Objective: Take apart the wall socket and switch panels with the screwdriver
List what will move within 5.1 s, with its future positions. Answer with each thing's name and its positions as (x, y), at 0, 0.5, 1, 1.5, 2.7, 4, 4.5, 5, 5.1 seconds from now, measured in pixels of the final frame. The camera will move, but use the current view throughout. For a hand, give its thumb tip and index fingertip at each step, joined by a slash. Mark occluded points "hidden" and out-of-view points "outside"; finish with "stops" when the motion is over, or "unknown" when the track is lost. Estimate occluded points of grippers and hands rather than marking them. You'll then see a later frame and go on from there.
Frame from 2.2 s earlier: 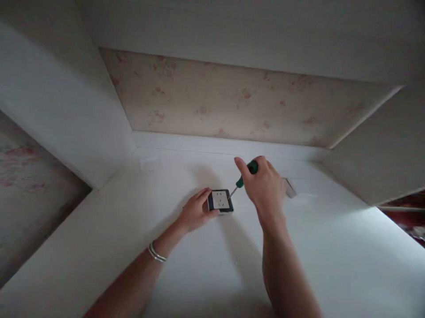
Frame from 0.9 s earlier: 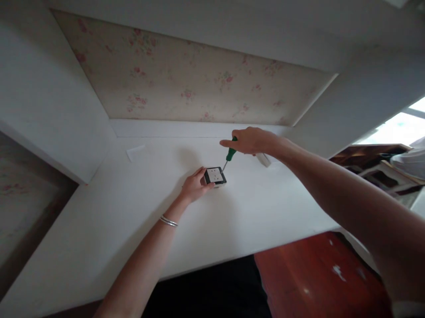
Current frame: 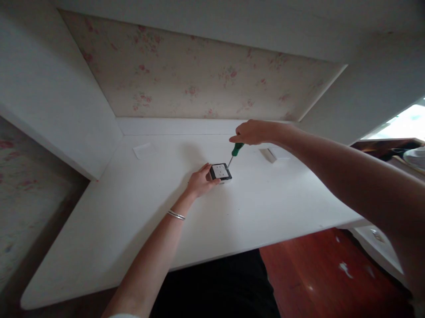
right hand: (230, 142)/(241, 142) (234, 144)/(237, 140) (234, 142)/(234, 137) (235, 142)/(238, 142) (235, 146)/(233, 141) (233, 146)/(228, 138) (232, 140)/(229, 138) (229, 144)/(231, 140) (230, 142)/(231, 142)

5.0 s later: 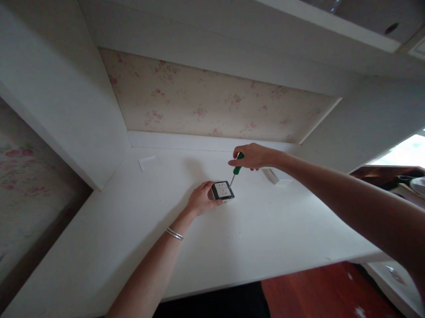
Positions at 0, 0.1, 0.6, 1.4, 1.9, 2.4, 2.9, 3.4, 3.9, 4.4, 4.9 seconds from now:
green-handled screwdriver: (237, 169) (237, 169) (225, 174) stops
right hand: (233, 165)/(235, 160) (234, 162)/(235, 162) (227, 166)/(225, 166) (223, 164)/(225, 166) (224, 164)/(224, 166) (222, 165)/(223, 167) (220, 167)/(224, 167) (229, 175)/(223, 172) (226, 170)/(218, 165) (221, 173)/(213, 169) (223, 173)/(218, 170)

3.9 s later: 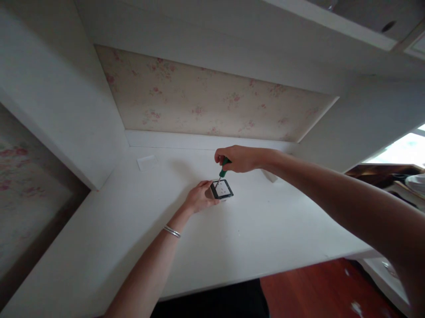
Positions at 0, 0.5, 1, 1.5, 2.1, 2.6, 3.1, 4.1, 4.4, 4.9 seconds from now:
right hand: (225, 169)/(216, 164) (220, 172)/(212, 168) (221, 171)/(216, 169) (217, 162)/(217, 161) (219, 166)/(210, 164) (221, 170)/(214, 163) (216, 164)/(220, 166) stops

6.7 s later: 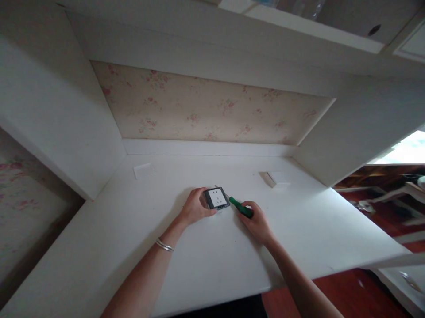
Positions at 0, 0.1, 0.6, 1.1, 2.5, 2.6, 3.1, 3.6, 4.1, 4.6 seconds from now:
green-handled screwdriver: (235, 203) (236, 206) (244, 203) stops
white socket back box: (220, 209) (221, 210) (218, 190) stops
left hand: (215, 212)/(209, 190) (215, 211)/(209, 188) (216, 211)/(205, 187) (217, 211)/(206, 185) (210, 198)/(209, 193) (208, 196)/(206, 192) (208, 196)/(203, 188) (213, 203)/(215, 198) (210, 199)/(211, 199) (213, 202)/(216, 200)
right hand: (241, 213)/(242, 206) (239, 217)/(238, 209) (236, 189)/(231, 190) (230, 194)/(225, 189) (228, 197)/(225, 192) (229, 197)/(225, 192) (228, 197)/(225, 191) (229, 197)/(226, 191) (228, 197)/(224, 192) (219, 203)/(217, 197)

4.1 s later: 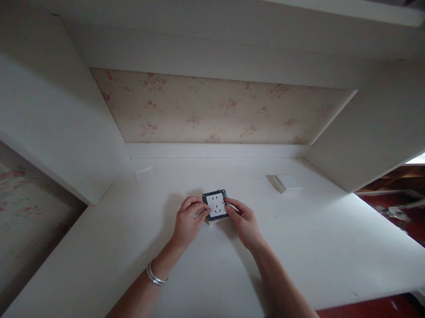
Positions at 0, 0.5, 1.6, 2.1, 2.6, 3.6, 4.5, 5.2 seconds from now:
white socket panel with dark frame: (216, 205) (207, 208) (204, 207) (207, 208) (204, 207) (214, 203) stops
white socket cover frame: (145, 174) (145, 174) (145, 174) (145, 174) (145, 174) (145, 174) (145, 174) (150, 164)
right hand: (228, 207)/(225, 200) (217, 213)/(216, 207) (214, 214)/(214, 208) (217, 211)/(218, 209) (217, 214)/(215, 211) (228, 204)/(229, 204) stops

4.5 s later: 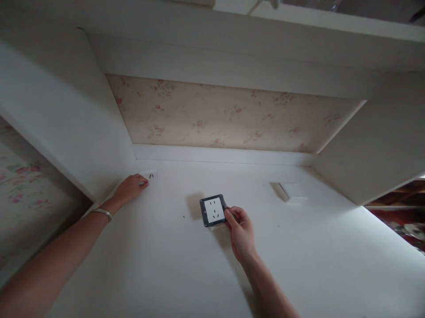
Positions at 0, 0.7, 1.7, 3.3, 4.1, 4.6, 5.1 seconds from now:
green-handled screwdriver: hidden hidden hidden (243, 222) (243, 210) (251, 210) (275, 217)
white socket panel with dark frame: (214, 210) (217, 210) (216, 210) (138, 166) stops
white socket back box: (218, 204) (218, 204) (218, 204) (218, 204) (184, 186) (159, 177) (159, 175)
white socket cover frame: (150, 174) (155, 165) (159, 166) stops
left hand: (148, 184)/(148, 184) (149, 170)/(151, 174) (140, 174)/(139, 175) (138, 165)/(136, 174) (171, 200)/(183, 193) (145, 189)/(153, 183) (154, 190)/(162, 182)
right hand: (228, 211)/(229, 212) (230, 211)/(231, 212) (231, 212)/(232, 213) (234, 225)/(235, 213) (236, 216)/(236, 207) (244, 211)/(242, 205) (253, 209)/(252, 212)

